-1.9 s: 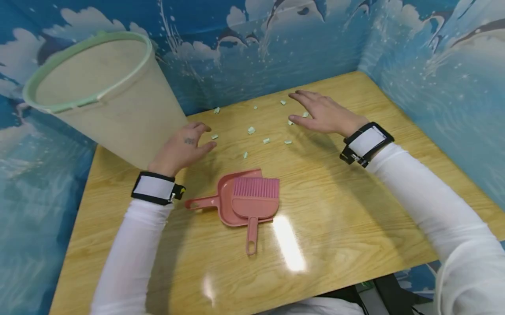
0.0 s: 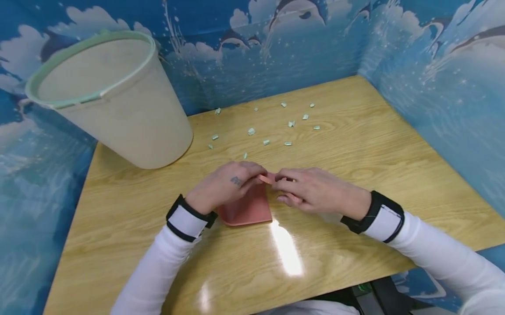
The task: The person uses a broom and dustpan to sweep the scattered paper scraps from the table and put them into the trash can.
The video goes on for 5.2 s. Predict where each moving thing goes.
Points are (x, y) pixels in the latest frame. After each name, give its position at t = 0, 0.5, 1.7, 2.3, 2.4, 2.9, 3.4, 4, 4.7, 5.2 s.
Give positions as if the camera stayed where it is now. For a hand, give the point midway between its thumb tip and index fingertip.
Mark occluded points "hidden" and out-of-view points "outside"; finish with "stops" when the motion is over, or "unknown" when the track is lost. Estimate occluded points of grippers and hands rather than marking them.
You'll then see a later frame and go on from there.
pink dustpan: (245, 207) (245, 196) (235, 200) (240, 196) (243, 195) (242, 195) (244, 195) (245, 192) stops
pink hand brush: (267, 179) (282, 168) (258, 152) (283, 143) (281, 145) (294, 165) (292, 140) (296, 153) (286, 152) (283, 153)
thin pale green paper scrap: (245, 156) (245, 156) (245, 156) (245, 156) (245, 156) (245, 156) (245, 156) (245, 156) (245, 156) (281, 173)
pale green paper scrap: (288, 144) (288, 144) (288, 144) (288, 144) (288, 144) (288, 144) (288, 144) (288, 144) (288, 144) (277, 169)
left hand: (264, 179) (221, 183) (212, 203) (215, 202) (215, 201) (217, 199) (220, 198) (222, 196) (223, 193) (224, 192)
right hand: (274, 193) (300, 178) (264, 159) (291, 153) (290, 153) (304, 172) (298, 146) (305, 159) (291, 159) (286, 159)

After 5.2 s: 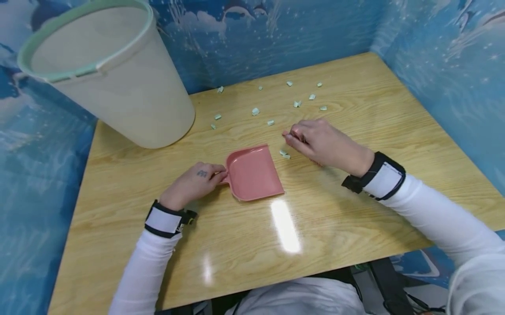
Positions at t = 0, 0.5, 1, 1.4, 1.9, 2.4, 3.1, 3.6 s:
pink hand brush: (290, 136) (284, 160) (269, 168) (288, 125) (326, 100) (322, 114) (294, 123) (274, 113)
thin pale green paper scrap: (286, 157) (273, 166) (248, 177) stops
pale green paper scrap: (282, 152) (270, 162) (250, 172) stops
pale green paper scrap: (324, 108) (324, 108) (324, 108) (324, 108) (324, 108) (309, 123) (303, 134) (291, 155)
right hand: (293, 142) (274, 145) (266, 151) (293, 115) (332, 101) (325, 107) (296, 122) (280, 118)

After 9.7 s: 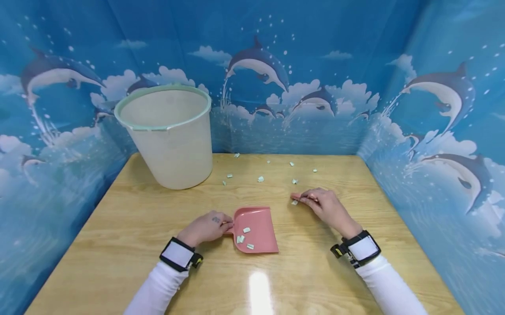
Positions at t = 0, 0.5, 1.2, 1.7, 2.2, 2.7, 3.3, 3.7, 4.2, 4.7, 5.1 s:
pink hand brush: (299, 198) (296, 203) (289, 219) (272, 227) (288, 185) (301, 170) (295, 191) (294, 189) (289, 207) (297, 198) (285, 202)
pale green paper scrap: (294, 203) (282, 216) (277, 219) (253, 227) (245, 230) stops
pale green paper scrap: (295, 181) (295, 181) (295, 181) (295, 181) (295, 181) (295, 181) (292, 196) (290, 202) (288, 211) (287, 217) (287, 217)
right hand: (301, 199) (297, 203) (283, 208) (268, 213) (289, 180) (302, 172) (300, 192) (298, 194) (295, 210) (298, 202) (284, 204)

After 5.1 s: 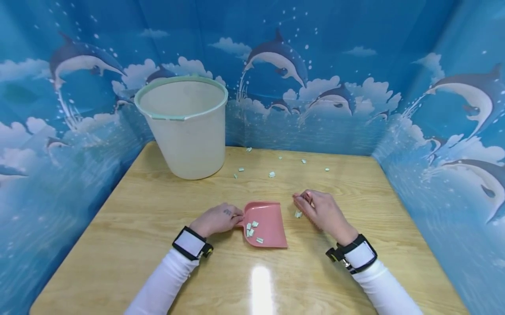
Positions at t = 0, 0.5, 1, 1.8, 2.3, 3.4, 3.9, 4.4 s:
pink dustpan: (264, 224) (263, 224) (261, 224) (262, 224) (248, 207) (230, 170) (229, 153) (226, 128)
pink hand brush: (298, 199) (292, 218) (277, 218) (288, 214) (304, 216) (308, 220) (305, 222) (306, 223)
pale green paper scrap: (260, 240) (260, 240) (260, 240) (260, 240) (247, 222) (231, 187) (230, 171) (226, 147)
pale green paper scrap: (298, 214) (283, 225) (265, 230) (256, 229) (243, 214) (226, 178) (225, 162) (221, 138)
left hand: (243, 218) (243, 217) (243, 218) (241, 216) (228, 208) (209, 175) (206, 158) (200, 132)
right hand: (297, 201) (290, 202) (276, 202) (294, 196) (314, 199) (318, 201) (316, 206) (318, 208)

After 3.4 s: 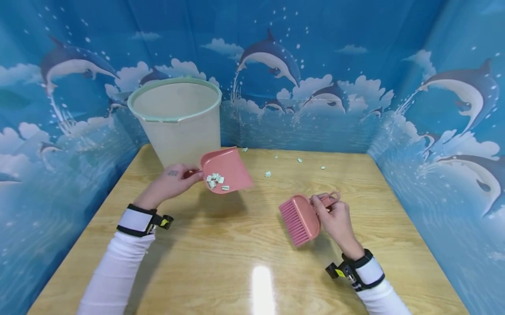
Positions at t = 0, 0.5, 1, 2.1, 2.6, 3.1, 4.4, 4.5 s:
pink dustpan: (224, 171) (222, 154) (218, 129) (178, 90) (175, 89) (176, 89) (171, 63) (181, 69)
pale green paper scrap: (226, 188) (224, 172) (219, 149) hidden hidden hidden hidden hidden
pale green paper scrap: (220, 179) (218, 164) (213, 140) hidden hidden hidden hidden hidden
left hand: (203, 176) (200, 159) (193, 133) (157, 93) (155, 94) (155, 94) (156, 82) (164, 85)
right hand: (312, 200) (311, 205) (312, 207) (317, 210) (315, 206) stops

